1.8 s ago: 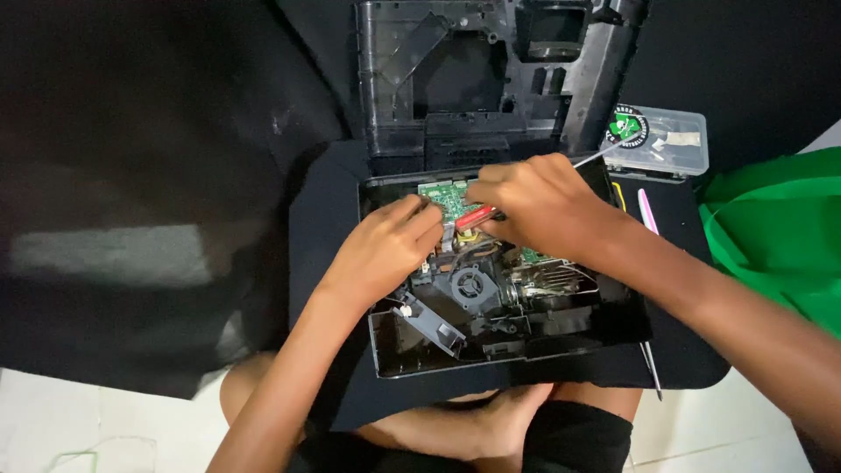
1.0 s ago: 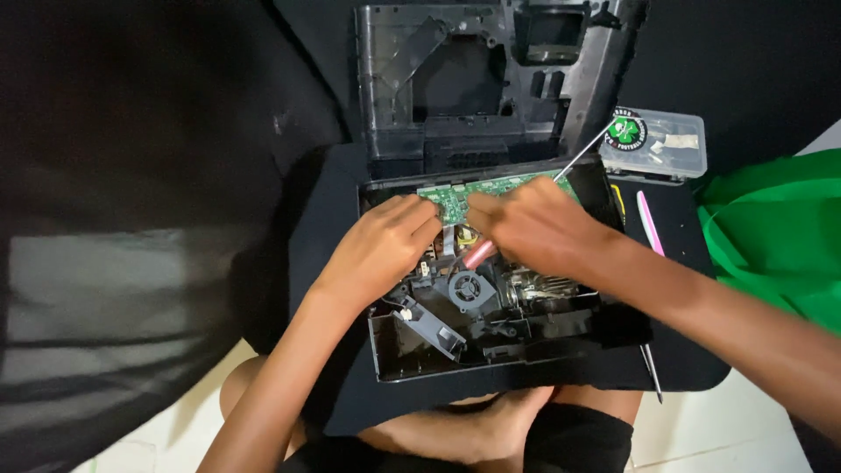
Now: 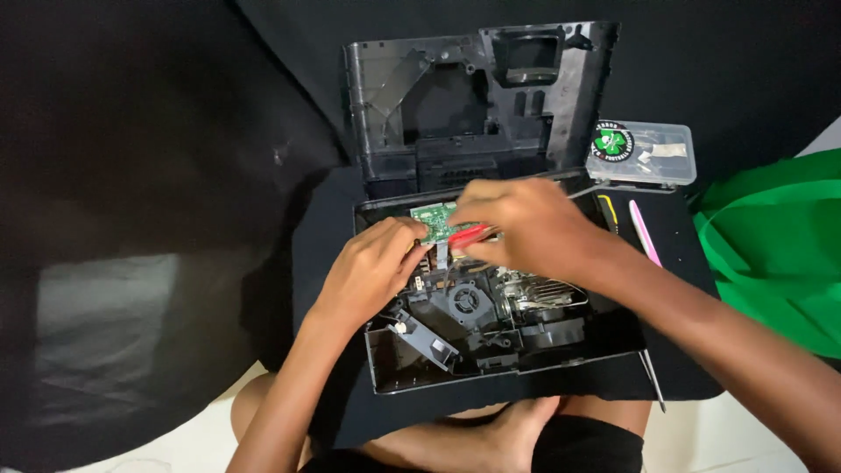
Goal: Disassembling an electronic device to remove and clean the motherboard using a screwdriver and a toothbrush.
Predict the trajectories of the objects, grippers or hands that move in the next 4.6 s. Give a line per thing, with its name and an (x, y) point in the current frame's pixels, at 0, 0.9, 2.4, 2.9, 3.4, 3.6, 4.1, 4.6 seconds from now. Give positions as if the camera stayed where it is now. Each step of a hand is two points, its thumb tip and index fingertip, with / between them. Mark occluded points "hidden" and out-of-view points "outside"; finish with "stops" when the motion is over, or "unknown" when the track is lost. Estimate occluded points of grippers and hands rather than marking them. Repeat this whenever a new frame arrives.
red-handled screwdriver: (526, 213) (515, 223) (516, 219) (502, 195) (512, 201) stops
left hand: (427, 244)/(423, 240) (420, 235)/(414, 256) (419, 221)/(435, 230) (425, 226)/(440, 225) (423, 226)/(434, 230) (426, 226)/(433, 228) (414, 225)/(430, 224) (417, 221)/(432, 228)
right hand: (463, 250)/(455, 234) (465, 247)/(458, 242) (460, 253)/(449, 226) (443, 235)/(424, 198) (447, 250)/(447, 207) (451, 249)/(448, 208) (446, 235)/(441, 201) (449, 250)/(438, 204)

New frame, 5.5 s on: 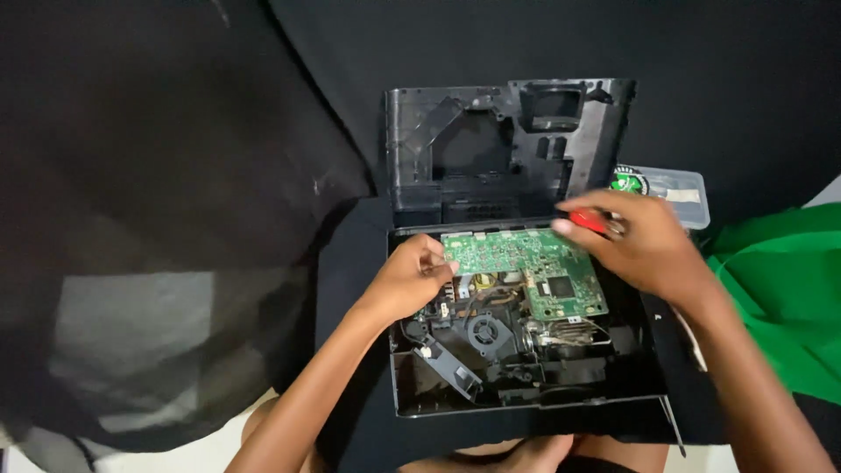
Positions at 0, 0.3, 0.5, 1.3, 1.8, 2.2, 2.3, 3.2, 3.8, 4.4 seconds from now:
red-handled screwdriver: (622, 233) (662, 315) (653, 320) (620, 299) (637, 311) (629, 301) (633, 300) (674, 324) (644, 340) (650, 341)
left hand: (455, 263)/(447, 258) (455, 265)/(442, 265) (455, 269)/(441, 244) (461, 279)/(444, 248) (463, 283)/(458, 254) (473, 282)/(460, 258) (472, 279)/(459, 255) (466, 279)/(468, 221) (477, 285)/(474, 220) (490, 283)/(473, 226)
right hand: (561, 230)/(559, 212) (590, 297)/(598, 282) (586, 303)/(590, 278) (579, 289)/(586, 280) (594, 308)/(583, 284) (591, 304)/(588, 289) (592, 304)/(586, 289) (616, 322)/(604, 281) (594, 342)/(585, 298) (603, 350)/(590, 300)

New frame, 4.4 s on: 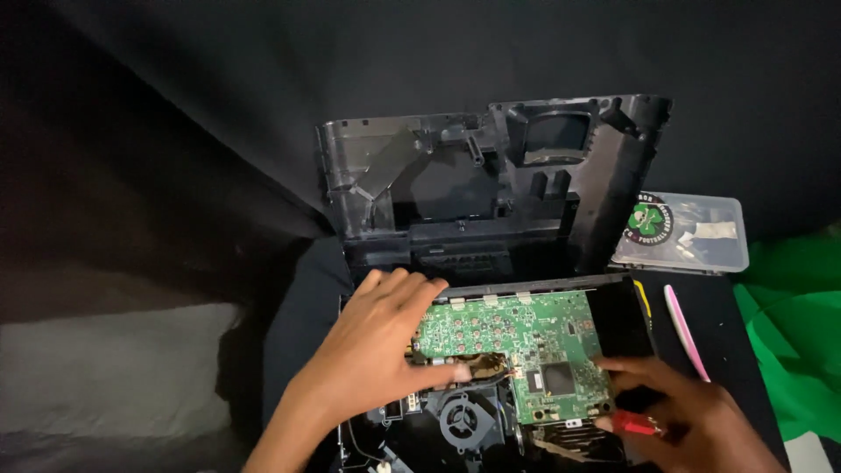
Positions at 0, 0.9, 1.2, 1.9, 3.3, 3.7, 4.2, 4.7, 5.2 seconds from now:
red-handled screwdriver: (670, 432) (688, 419) (679, 414) (635, 393) (631, 361) (629, 361) (704, 375) (699, 436) (692, 448)
green L-shaped motherboard: (520, 339) (519, 336) (512, 326) (512, 324) (511, 320) (511, 314) (520, 338) stops
left hand: (467, 373)/(448, 287) (468, 352)/(451, 287) (466, 350)/(450, 282) (458, 349)/(453, 284) (453, 356)/(444, 281) (460, 354)/(427, 264) (435, 393)/(417, 295) (415, 396)/(398, 317) outside/(321, 457)
right hand: (610, 435)/(595, 366) (593, 430)/(588, 362) (596, 416)/(592, 351) (577, 374)/(587, 328) (573, 357)/(595, 357) (572, 352)/(596, 357) (646, 369)/(670, 358) (680, 434)/(700, 408) outside

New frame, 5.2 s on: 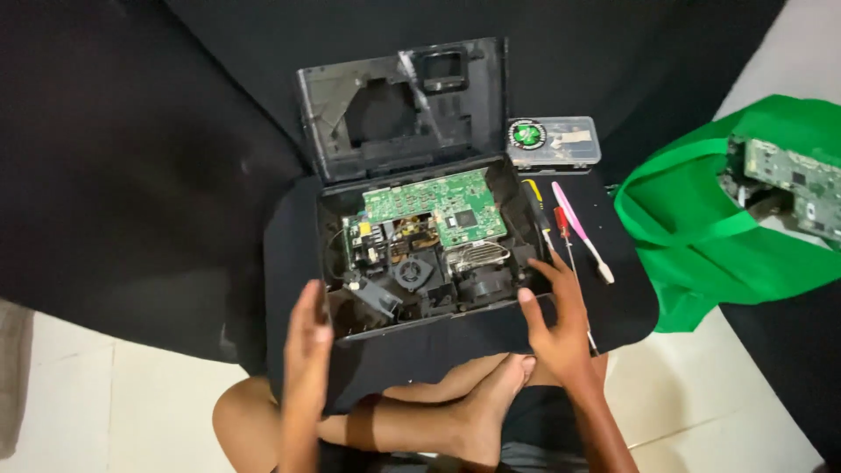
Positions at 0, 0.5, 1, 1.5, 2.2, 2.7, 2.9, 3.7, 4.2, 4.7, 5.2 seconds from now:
red-handled screwdriver: (573, 269) (573, 269) (569, 256) (702, 267) (574, 197) (547, 202) (520, 218) (536, 193) hidden hidden hidden
left hand: (324, 327)/(313, 287) (334, 325)/(321, 293) (326, 325)/(314, 300) (366, 286)/(355, 267) (493, 215)/(505, 199) (488, 205)/(507, 196) (508, 193)/(515, 147) (571, 179)/(516, 190) (513, 189)/(529, 185) (550, 189)/(521, 201) (554, 188)/(525, 193)
right hand: (525, 293)/(531, 263) (580, 306)/(584, 301) (584, 288)/(580, 296) (629, 289)/(619, 296) (541, 220)/(542, 235) (523, 223)/(515, 227) (513, 231)/(506, 236) (544, 215)/(551, 220) (523, 200)/(527, 207) (534, 205)/(544, 217) (542, 216)/(541, 235)

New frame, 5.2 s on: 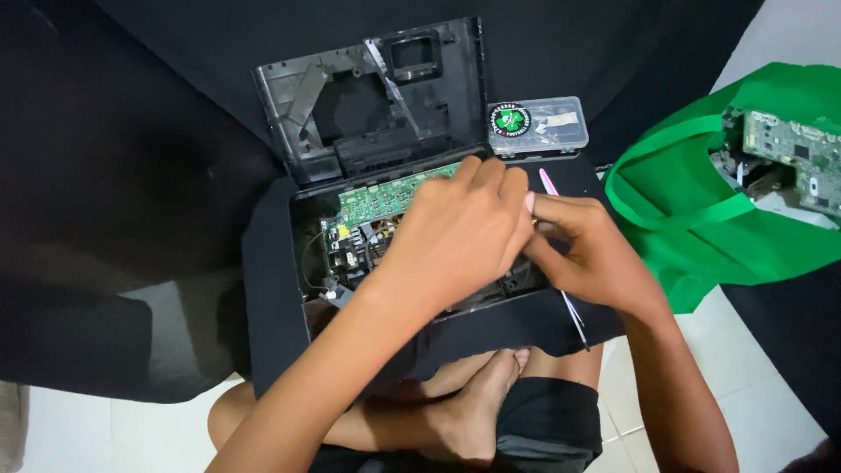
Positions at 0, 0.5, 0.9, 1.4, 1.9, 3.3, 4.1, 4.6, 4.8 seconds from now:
red-handled screwdriver: hidden (521, 215) (608, 255) (513, 271) (423, 260) (419, 262) (411, 263) (405, 261) (414, 262)
left hand: (526, 201)/(497, 206) (474, 208)/(445, 230) (342, 304)/(322, 288) (329, 318)/(313, 289) (327, 326)/(294, 294) (328, 328)/(296, 292) (328, 327)/(297, 293) (327, 328)/(296, 295) (327, 337)/(296, 299)
right hand: (520, 226)/(518, 248) (517, 218)/(523, 228) (658, 264)/(680, 244) (535, 280)/(531, 272) (423, 266)/(418, 254) (415, 267)/(410, 256) (405, 269)/(403, 258) (399, 267)/(396, 257) (408, 268)/(406, 260)

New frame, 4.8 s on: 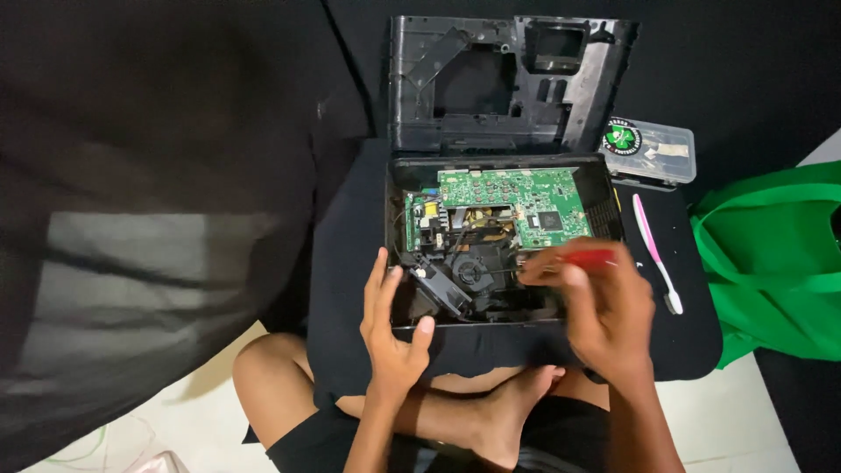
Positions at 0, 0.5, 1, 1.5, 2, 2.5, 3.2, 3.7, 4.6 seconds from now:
red-handled screwdriver: (565, 263) (544, 304) (766, 326) (692, 351) (655, 297) (658, 297) (665, 329) stops
pink and white toothbrush: (656, 254) (656, 254) (656, 254) (656, 254) (656, 254) (656, 254) (660, 255) (717, 218) (555, 223)
left hand: (427, 315)/(400, 268) (427, 308)/(423, 281) (422, 297)/(457, 269) (461, 274)/(473, 245) (501, 93)/(496, 68) (453, 46)/(450, 19) (454, 87)/(455, 39) (498, 258)/(488, 228) (464, 265)/(451, 238)
right hand: (571, 268)/(555, 258) (550, 321)/(564, 293) (767, 325)/(737, 309) (672, 334)/(671, 321) (630, 282)/(642, 255) (632, 283)/(640, 256) (656, 263)/(669, 269) (717, 243)/(716, 236) (567, 247)/(562, 217)

